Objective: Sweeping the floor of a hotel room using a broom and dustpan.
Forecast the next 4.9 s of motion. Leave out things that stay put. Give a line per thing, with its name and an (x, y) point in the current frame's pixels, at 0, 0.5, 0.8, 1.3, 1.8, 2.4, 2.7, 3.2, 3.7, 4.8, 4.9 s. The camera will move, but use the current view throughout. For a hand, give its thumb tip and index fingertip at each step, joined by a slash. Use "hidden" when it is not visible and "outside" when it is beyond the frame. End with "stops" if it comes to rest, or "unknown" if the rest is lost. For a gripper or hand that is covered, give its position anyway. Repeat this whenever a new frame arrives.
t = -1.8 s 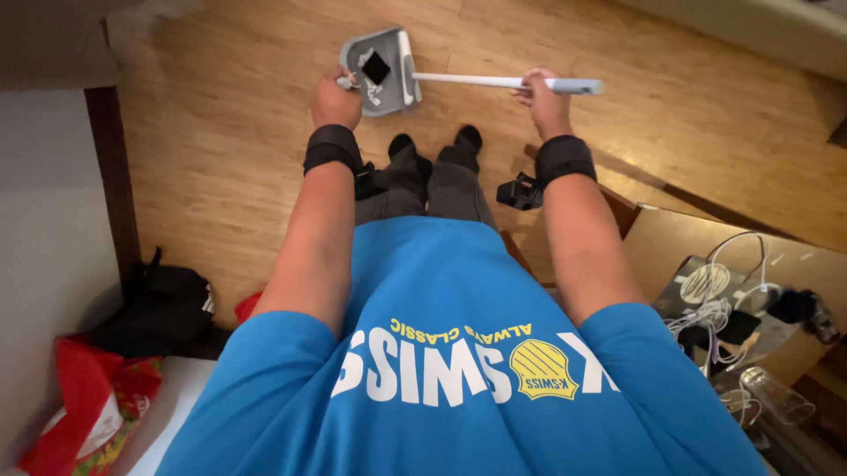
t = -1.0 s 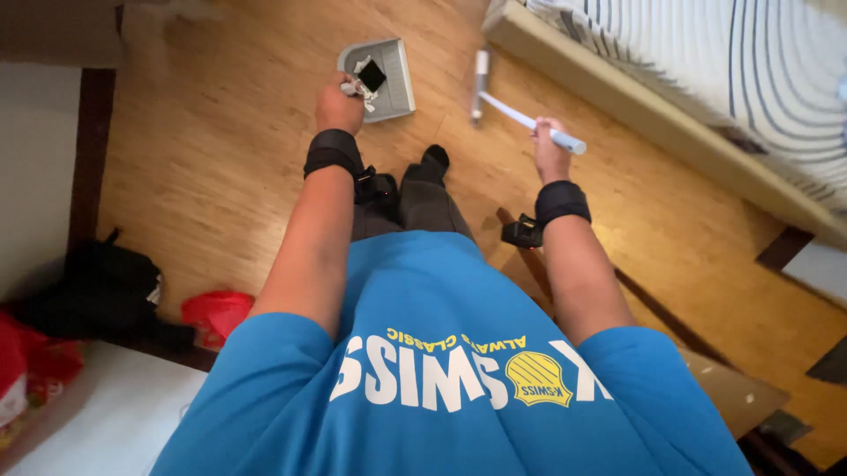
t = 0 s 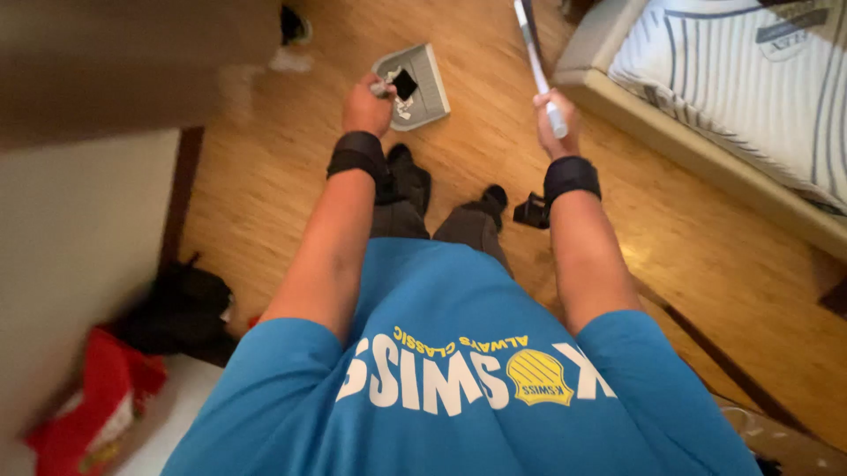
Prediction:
white long-handled broom: (536, 63) (486, 91) (538, 61) (546, 34) (495, 57) outside outside (364, 74) (441, 99) (372, 132) (384, 120)
gray long-handled dustpan: (409, 89) (403, 75) (404, 74) (402, 32) (400, 35) (341, 63) (316, 91) (305, 112) (288, 135) (293, 158) (293, 161)
left hand: (393, 87)/(381, 83) (385, 76)/(373, 74) (371, 68)/(360, 69) (381, 45)/(375, 44) (383, 47)/(373, 40) (313, 103)/(307, 102) (287, 125)/(270, 129) (279, 126)/(266, 129) (265, 151)/(254, 148) (279, 168)/(265, 165) (279, 172)/(266, 167)
right hand: (538, 96)/(540, 100) (520, 104)/(516, 106) (588, 69)/(580, 74) (567, 52)/(566, 54) (541, 57)/(532, 64) outside outside (392, 65)/(400, 70) (486, 101)/(488, 108) (408, 119)/(407, 124) (422, 112)/(424, 120)

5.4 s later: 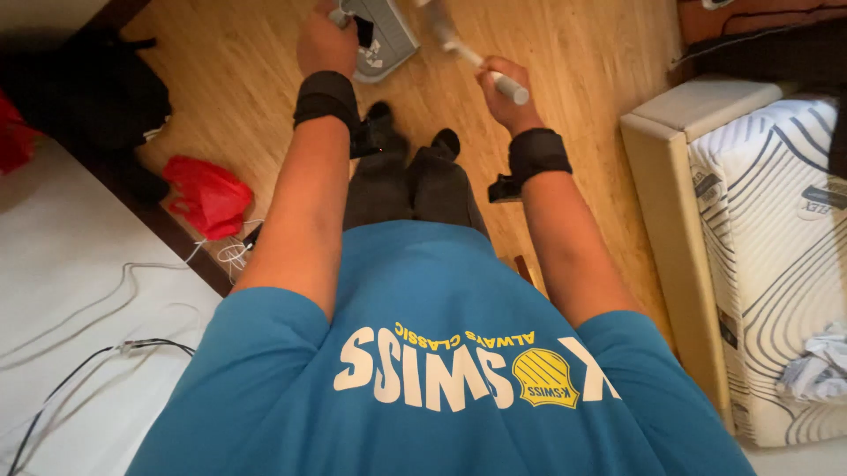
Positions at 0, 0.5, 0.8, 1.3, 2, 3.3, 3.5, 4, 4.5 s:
white long-handled broom: (470, 56) (509, 46) (442, 50) (462, 110) (372, 103) (446, 216) (450, 214) (475, 274) (412, 236)
gray long-handled dustpan: (376, 37) (359, 40) (351, 39) (300, 25) (271, 36) (404, 160) (403, 162) (388, 169) (371, 176)
left hand: (350, 19)/(332, 4) (328, 17)/(308, 1) (313, 18)/(298, 2) (269, 13)/outside (222, 10)/(215, 9) (387, 155)/(391, 139) (387, 158)/(390, 140) (369, 162)/(373, 150) (355, 171)/(359, 158)
right hand: (480, 71)/(481, 75) (540, 64)/(534, 73) (464, 68)/(467, 72) (506, 142)/(500, 147) (400, 132)/(397, 135) (450, 238)/(449, 235) (465, 242)/(458, 239) (477, 293)/(472, 293) (424, 267)/(420, 260)

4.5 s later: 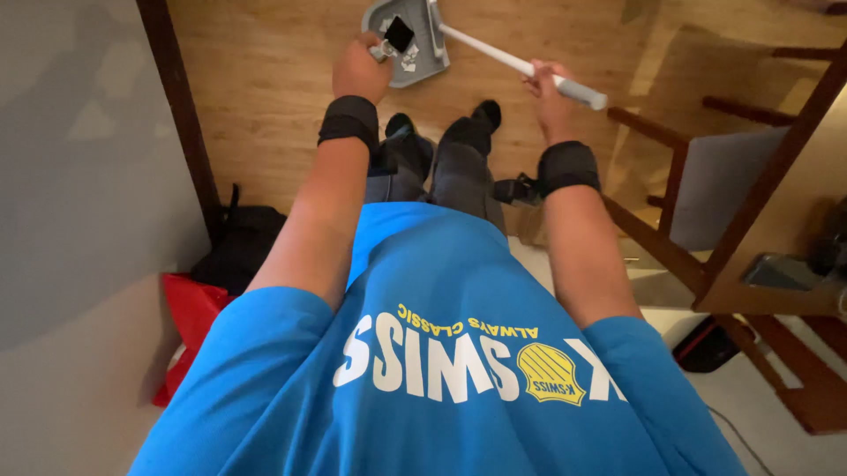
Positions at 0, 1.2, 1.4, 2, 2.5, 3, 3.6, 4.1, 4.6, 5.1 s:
white long-handled broom: (500, 56) (592, 87) (645, 87) (648, 95) (620, 83) (626, 29) (654, 22) outside outside outside
gray long-handled dustpan: (405, 44) (494, 67) (509, 59) (557, 33) (539, 4) outside outside outside outside outside
left hand: (390, 57)/(379, 42) (475, 69)/(465, 54) (491, 65)/(484, 48) (551, 33)/(548, 14) outside outside outside outside outside outside
right hand: (542, 63)/(533, 68) (664, 95)/(652, 101) (705, 108)/(690, 111) (656, 117)/(652, 117) (672, 121)/(662, 119) (633, 52)/(627, 54) (694, 56)/(676, 55) (666, 6)/(653, 8) outside outside

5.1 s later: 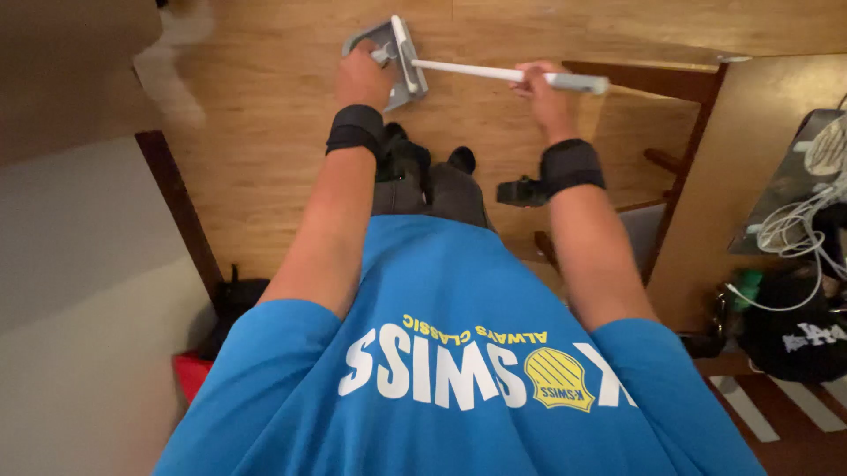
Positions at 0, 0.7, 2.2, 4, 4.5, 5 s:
white long-handled broom: (483, 71) (464, 60) outside (445, 97) (456, 76) (480, 63)
gray long-handled dustpan: (392, 63) (337, 51) outside hidden hidden (404, 108)
left hand: (391, 63)/(375, 50) (322, 64)/(312, 54) outside unknown
right hand: (532, 65)/(520, 68) (496, 69)/(492, 71) outside (479, 167)/(452, 117) (486, 129)/(486, 94) (493, 88)/(506, 74)

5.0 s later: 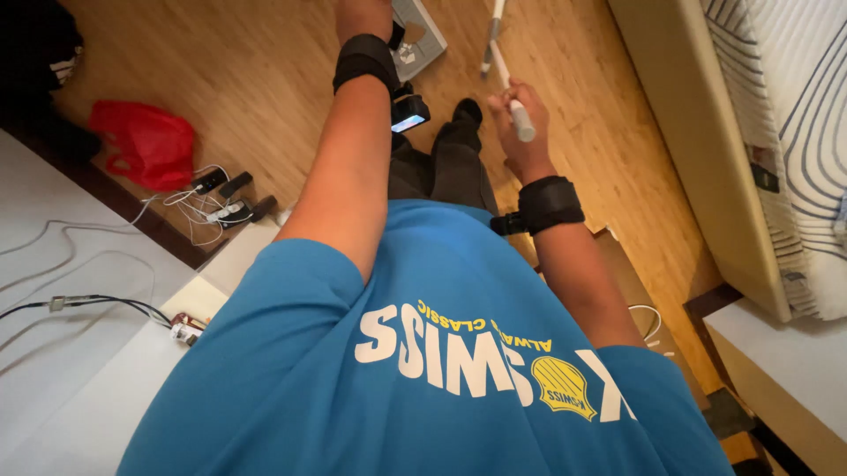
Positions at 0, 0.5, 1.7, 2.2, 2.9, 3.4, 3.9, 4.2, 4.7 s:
white long-handled broom: (503, 71) (543, 0) outside (433, 16) outside outside outside outside outside
gray long-handled dustpan: (412, 40) (415, 16) (378, 28) (350, 53) (308, 66) (300, 45) (281, 48) (229, 39) (204, 45)
left hand: outside outside (338, 47)/(334, 51) (314, 75)/(310, 78) (279, 86)/(271, 84) (276, 84)/(278, 91) (239, 85)/(244, 95) (206, 67)/(207, 71) (195, 78)/(193, 85)
right hand: (492, 98)/(507, 100) (564, 8)/(561, 26) outside outside outside outside outside outside outside

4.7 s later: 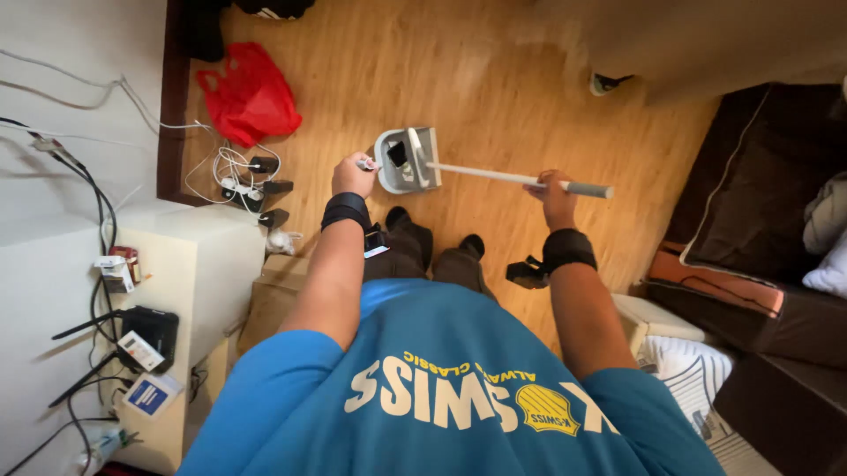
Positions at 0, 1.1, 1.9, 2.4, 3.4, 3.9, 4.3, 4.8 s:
white long-handled broom: (490, 175) (478, 163) (548, 35) (443, 70) (443, 38) (413, 105) (444, 23) (435, 107)
gray long-handled dustpan: (404, 160) (383, 154) (374, 115) (370, 143) (382, 173) (379, 179) (383, 177) (391, 167)
left hand: (378, 165)/(370, 164) (347, 155)/(340, 155) (359, 133)/(352, 133) (366, 166)/(358, 167) (375, 180)/(362, 186) (375, 188)/(364, 191) (378, 195)/(364, 199) (382, 187)/(379, 195)
right hand: (548, 173)/(540, 178) (515, 164)/(509, 173) (557, 41)/(556, 49) (463, 52)/(469, 59) (462, 10)/(469, 18) (428, 55)/(429, 61) outside/(481, 4) (451, 66)/(454, 70)

